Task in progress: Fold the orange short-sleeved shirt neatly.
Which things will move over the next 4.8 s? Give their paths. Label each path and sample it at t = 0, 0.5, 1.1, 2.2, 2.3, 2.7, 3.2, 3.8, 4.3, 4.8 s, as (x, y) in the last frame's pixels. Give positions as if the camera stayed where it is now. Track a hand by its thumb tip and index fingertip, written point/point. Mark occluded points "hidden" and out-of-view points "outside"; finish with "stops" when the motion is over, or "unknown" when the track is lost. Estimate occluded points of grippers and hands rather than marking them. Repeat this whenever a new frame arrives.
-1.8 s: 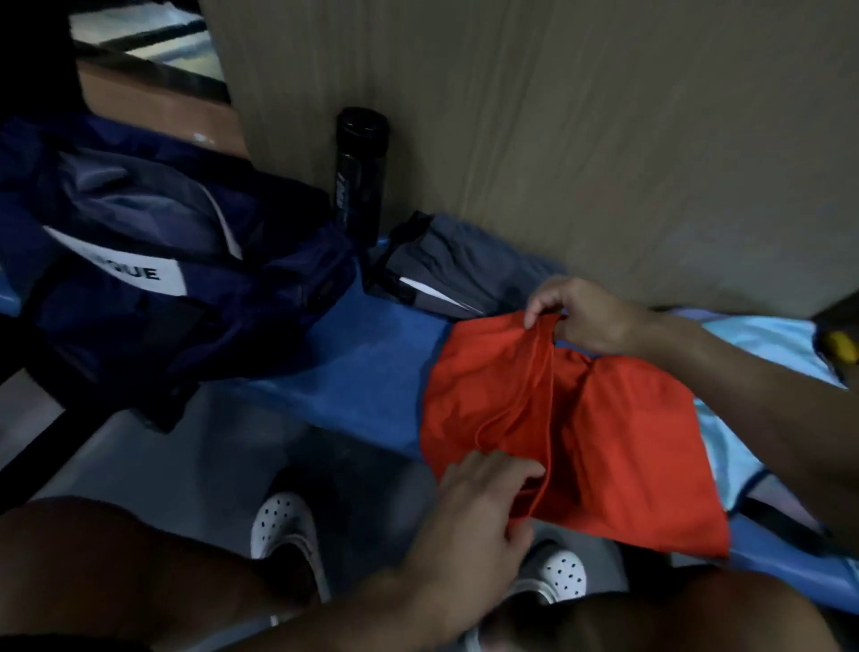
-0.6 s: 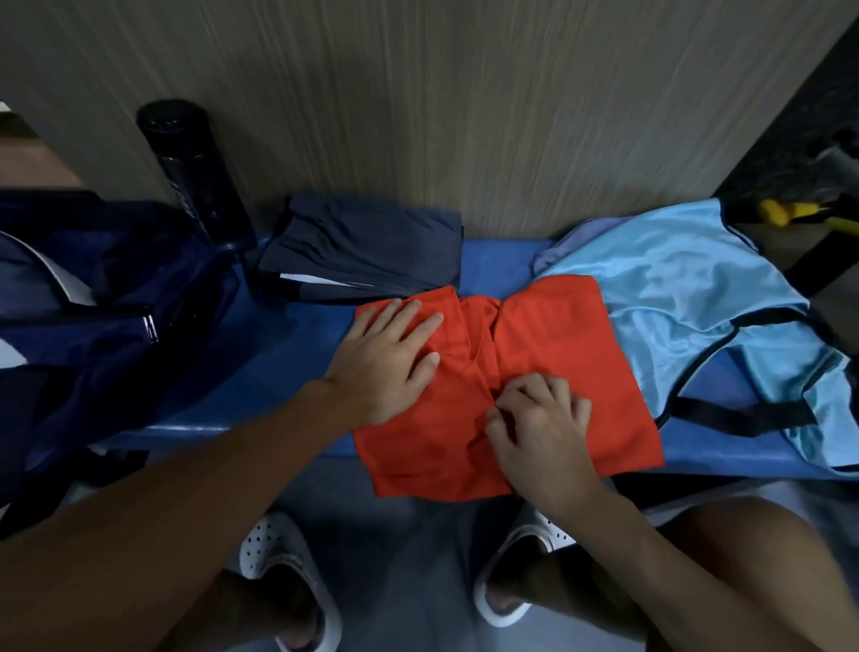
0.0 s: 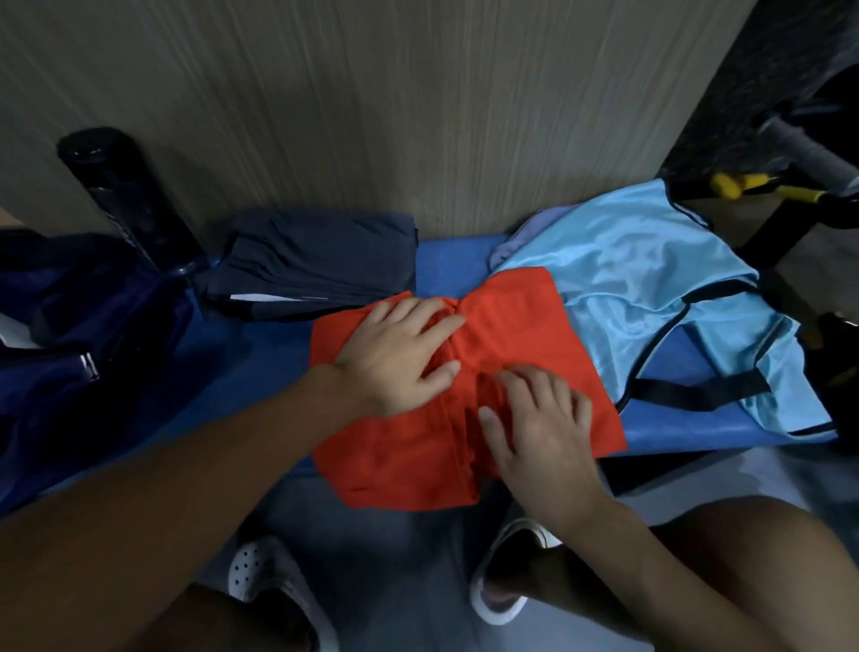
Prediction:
orange short-sleeved shirt: (467, 393) (455, 394) (453, 380) (501, 356) (500, 358) (497, 356) (496, 362) (476, 374) (491, 361) (389, 297)
left hand: (453, 365)/(456, 317) (532, 320)/(573, 290) (518, 267)/(518, 250) (395, 392)/(438, 342) (392, 393)/(438, 355) (478, 349)/(489, 311) (471, 353)/(457, 302) (464, 331)/(457, 301) (457, 319)/(460, 291) (333, 261)/(338, 222)
right hand: (484, 407)/(495, 378) (568, 392)/(604, 377) (592, 329)/(596, 325) (557, 421)/(542, 407) (535, 440)/(534, 434) (522, 384)/(538, 351) (529, 388)/(544, 370) (546, 361)/(569, 346) (581, 346)/(609, 352) (471, 256)/(495, 235)

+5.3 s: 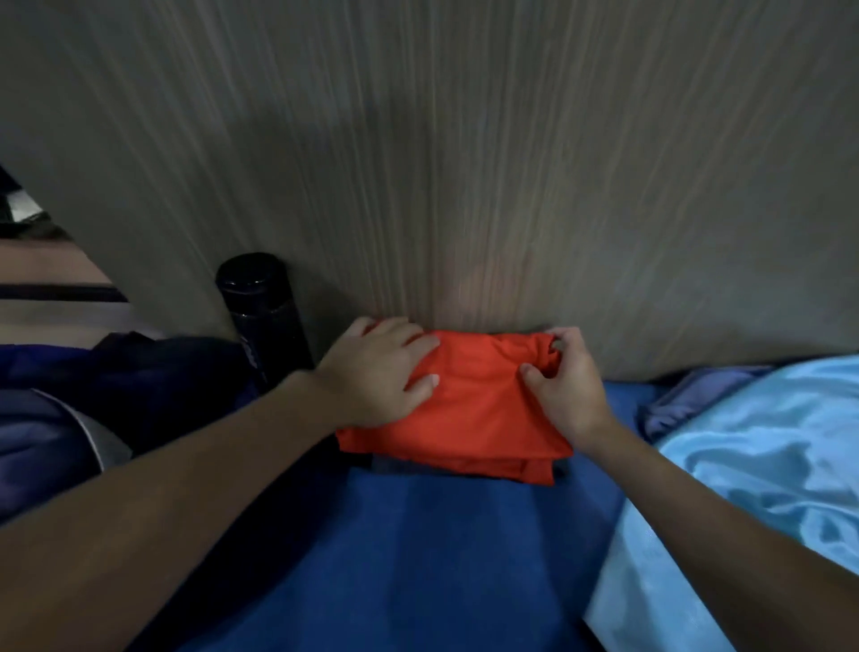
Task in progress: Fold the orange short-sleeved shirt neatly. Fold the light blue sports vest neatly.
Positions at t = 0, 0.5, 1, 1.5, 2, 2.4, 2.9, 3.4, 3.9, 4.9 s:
orange short-sleeved shirt: (459, 403) (448, 403) (447, 405) (500, 424) stops
light blue sports vest: (758, 491) (758, 491) (758, 491) (758, 491) (694, 515) (665, 503) (680, 500) (704, 529) (700, 539) (691, 551)
left hand: (435, 378)/(430, 340) (431, 400)/(430, 353) (432, 397)/(429, 352) (636, 450)/(615, 428) (710, 534)/(703, 538) (706, 534)/(697, 509) (798, 457)/(794, 472) outside outside outside/(832, 470)
right hand: (523, 368)/(540, 342) (462, 415)/(465, 364) (460, 411)/(464, 362) (760, 497)/(763, 484) outside outside outside outside outside outside

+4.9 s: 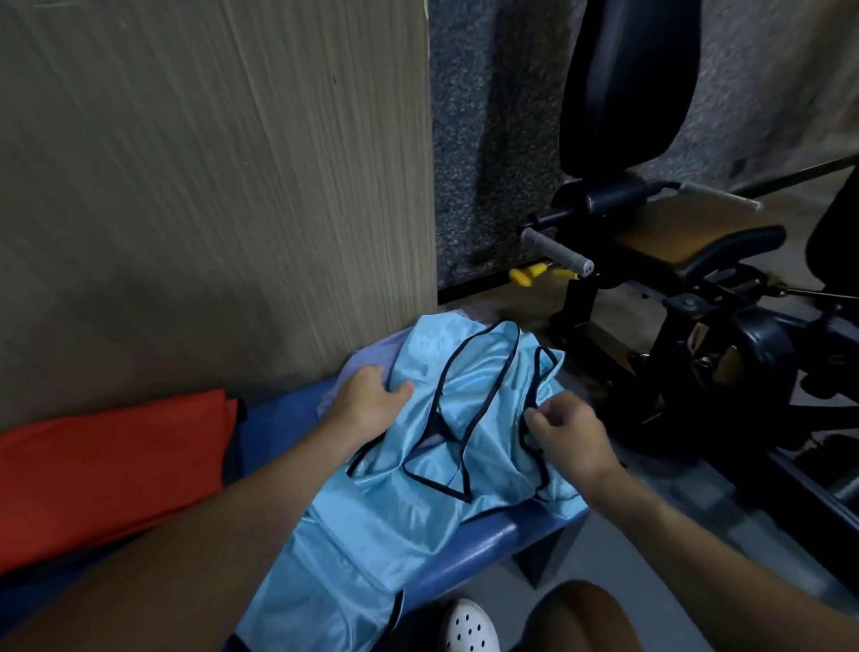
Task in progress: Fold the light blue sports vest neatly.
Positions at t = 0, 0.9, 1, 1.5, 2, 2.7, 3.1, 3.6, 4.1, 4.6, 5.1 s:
light blue sports vest: (423, 484) (413, 471) (410, 478) (329, 542) outside (339, 646) (351, 638) outside outside outside hidden
left hand: (412, 380)/(389, 396) (355, 315)/(350, 325) (345, 310)/(331, 312) (122, 235)/(155, 185) unknown
right hand: (527, 411)/(538, 423) (528, 349)/(530, 365) (536, 332)/(541, 351) (456, 310)/(450, 221) (183, 238)/(200, 287) (491, 336)/(460, 362) (475, 243)/(515, 311) (474, 277)/(302, 248) unknown

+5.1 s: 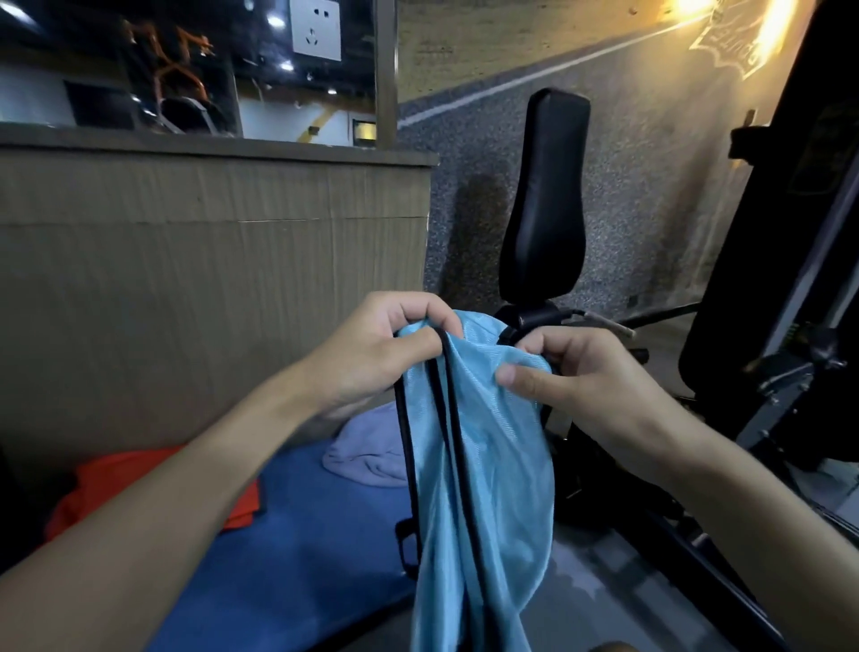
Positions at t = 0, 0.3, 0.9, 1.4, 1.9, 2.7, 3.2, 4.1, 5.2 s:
light blue sports vest: (476, 484) (443, 484) (428, 500) (433, 496) (412, 494) (436, 489) (411, 507) (409, 497) (389, 471)
left hand: (441, 347)/(463, 351) (432, 340)/(445, 340) (415, 354)/(427, 355) (386, 366)/(382, 351) (389, 347)/(406, 341) (386, 350)/(387, 351) (399, 361)/(402, 348) (381, 423)/(374, 437) (391, 406)/(393, 408)
right hand: (498, 375)/(512, 382) (471, 352)/(495, 363) (447, 359)/(428, 351) (450, 354)/(450, 356) (421, 357)/(430, 359) (432, 359)/(455, 362) (413, 397)/(417, 336) (418, 316)/(424, 324) (459, 371)/(461, 376)

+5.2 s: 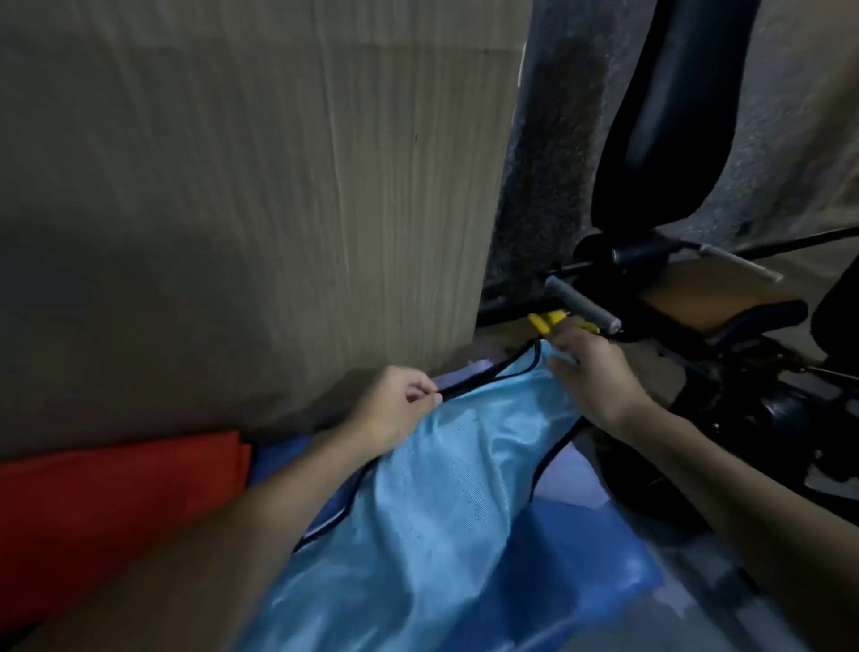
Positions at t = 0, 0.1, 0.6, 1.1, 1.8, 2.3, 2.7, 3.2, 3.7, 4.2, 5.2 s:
light blue sports vest: (429, 511) (434, 503) (386, 559) (341, 597) (333, 634) outside outside outside outside outside outside
left hand: (436, 399)/(439, 404) (434, 410)/(436, 415) (401, 443)/(403, 437) outside/(245, 648) outside outside outside outside/(127, 626) outside (132, 633)/outside outside
right hand: (551, 352)/(554, 361) (540, 368)/(542, 373) (444, 487)/(448, 455) (387, 634)/(380, 582) outside/(177, 629) (236, 592)/(209, 603) (301, 630)/outside outside/(196, 608) outside (279, 622)/(274, 583) outside

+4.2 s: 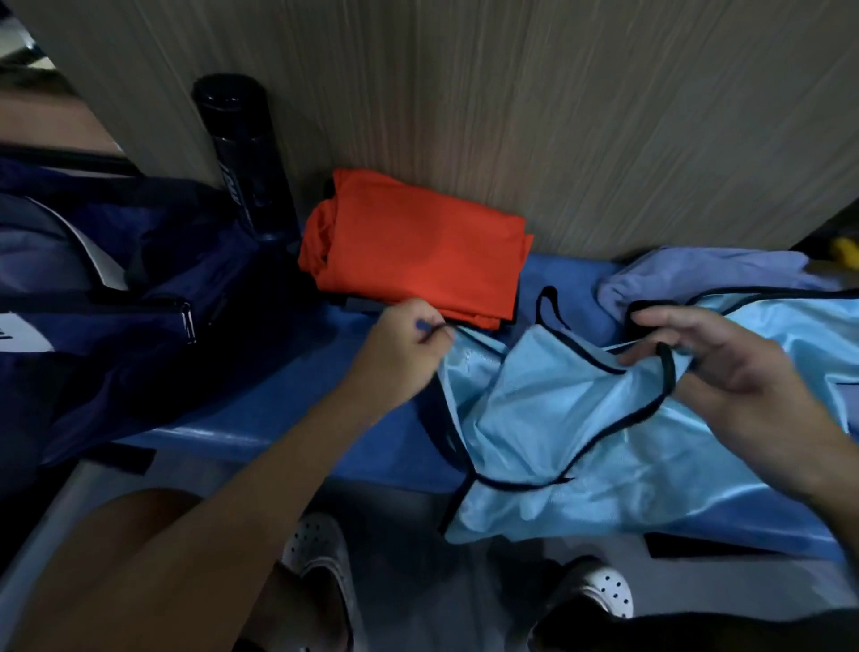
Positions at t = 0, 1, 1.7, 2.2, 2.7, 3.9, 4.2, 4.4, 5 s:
light blue sports vest: (651, 423) (662, 412) (662, 411) (664, 413) (660, 411) (727, 462) (719, 439) (746, 459) (753, 436)
left hand: (446, 332)/(442, 341) (497, 347)/(478, 369) (476, 326)/(500, 305) (500, 341)/(504, 311) (481, 318)/(466, 352) (599, 297)/(588, 346) (515, 300)/(538, 342) (496, 395)/(506, 416) (513, 373)/(525, 396)
right hand: (630, 369)/(635, 335) (534, 356)/(569, 355) (524, 356)/(534, 379) (515, 338)/(506, 343) (520, 403)/(557, 399) (616, 327)/(611, 339) (697, 295)/(692, 297) (751, 303)/(760, 303) (856, 289)/outside

